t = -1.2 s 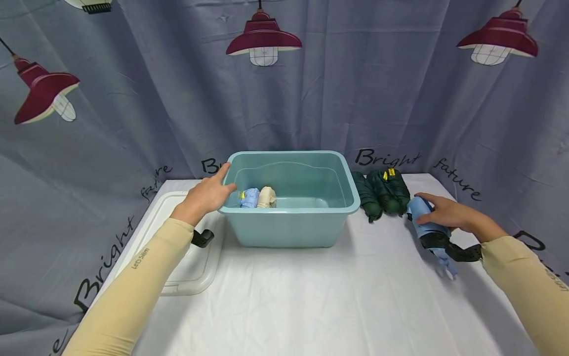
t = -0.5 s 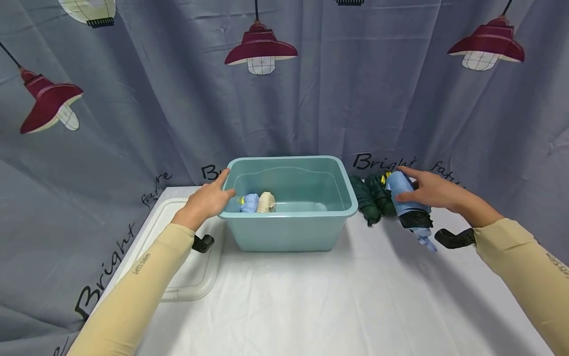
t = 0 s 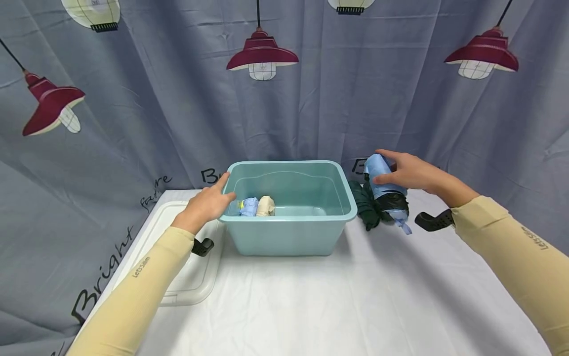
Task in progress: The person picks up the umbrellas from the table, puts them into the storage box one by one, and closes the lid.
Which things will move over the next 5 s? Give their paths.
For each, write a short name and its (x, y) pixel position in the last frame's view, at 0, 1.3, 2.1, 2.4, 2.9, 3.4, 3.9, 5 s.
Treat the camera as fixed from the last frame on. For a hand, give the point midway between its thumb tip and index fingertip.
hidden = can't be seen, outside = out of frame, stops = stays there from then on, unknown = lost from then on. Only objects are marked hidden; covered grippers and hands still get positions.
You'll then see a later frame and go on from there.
light blue folded umbrella with black band: (387, 190) (335, 163) (314, 172) (311, 174) (301, 186) (294, 199) (287, 203) (282, 208)
right hand: (380, 164) (333, 141) (312, 152) (307, 154) (295, 170) (290, 188) (286, 198) (283, 207)

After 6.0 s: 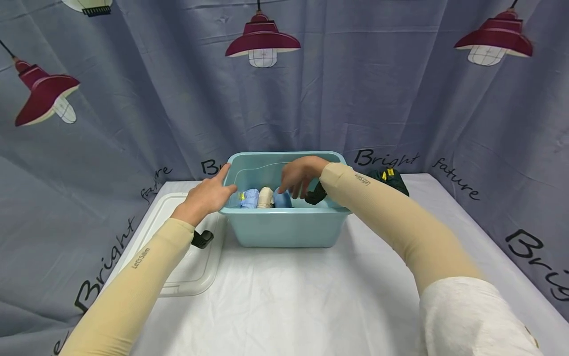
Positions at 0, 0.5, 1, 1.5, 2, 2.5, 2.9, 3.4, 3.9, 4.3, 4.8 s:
right hand: (286, 193) (296, 173) (333, 155) (367, 148) (389, 153) (396, 158) (397, 161) (399, 164) (400, 171) (396, 175) (393, 179)

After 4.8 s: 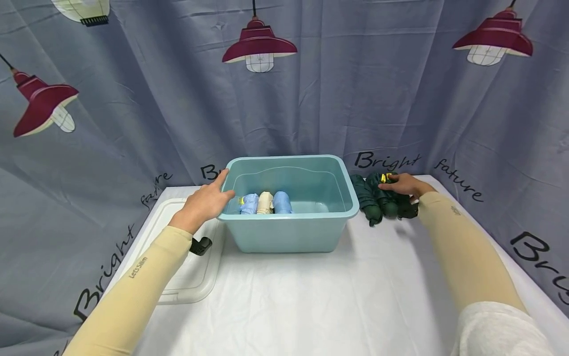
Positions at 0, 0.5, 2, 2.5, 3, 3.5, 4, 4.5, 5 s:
dark green folded umbrella with yellow tag: (401, 196) (400, 197) (400, 196) (403, 193) (409, 188) (407, 178) (397, 168) (379, 164) (354, 168)
right hand: (393, 181) (396, 183) (405, 183) (409, 182) (416, 171) (413, 161) (402, 150) (382, 145) (354, 148)

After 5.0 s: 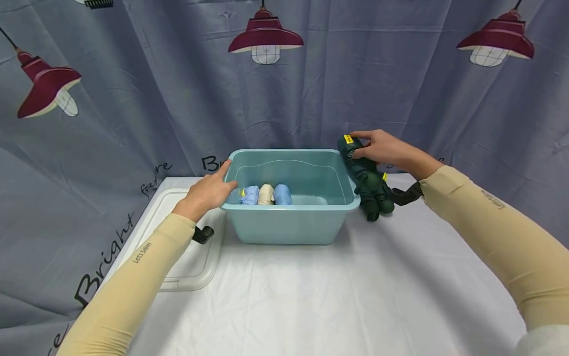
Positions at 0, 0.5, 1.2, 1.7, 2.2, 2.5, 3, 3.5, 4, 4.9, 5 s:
dark green folded umbrella with yellow tag: (358, 163) (341, 168) (320, 177) (311, 183) (302, 189) (301, 194) stops
right hand: (357, 144) (337, 151) (315, 164) (308, 178) (303, 186) (303, 190) (302, 197) (302, 199) (302, 185) (321, 161) (323, 159)

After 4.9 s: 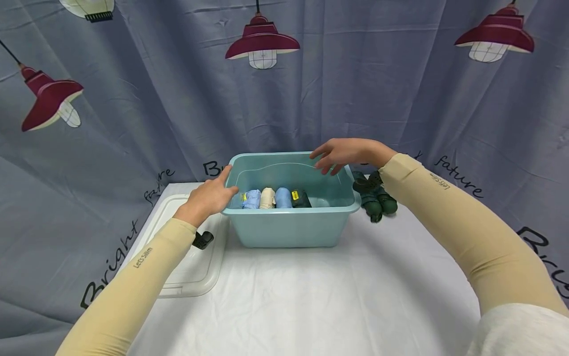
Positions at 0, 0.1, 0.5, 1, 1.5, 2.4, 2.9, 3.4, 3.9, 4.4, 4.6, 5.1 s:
dark green folded umbrella with yellow tag: (384, 197) (384, 197) (384, 197) (384, 197) (384, 197) (384, 197) (384, 197) (384, 197) (373, 183) (377, 189) (376, 190) (383, 184)
right hand: (320, 163) (322, 161) (335, 150) (356, 145) (371, 149) (385, 161) (388, 168) (388, 174) (386, 178) (388, 177) (388, 177) (395, 174)

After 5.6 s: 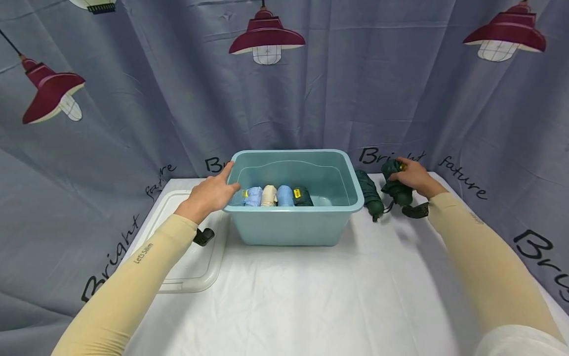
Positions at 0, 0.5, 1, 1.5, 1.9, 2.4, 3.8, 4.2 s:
dark green folded umbrella with yellow tag: (397, 182) (390, 174) (379, 166) (368, 158) (358, 157) (343, 165) (325, 184) (324, 189)
right hand: (401, 166) (394, 157) (382, 147) (369, 138) (357, 136) (339, 143) (318, 173) (317, 179)

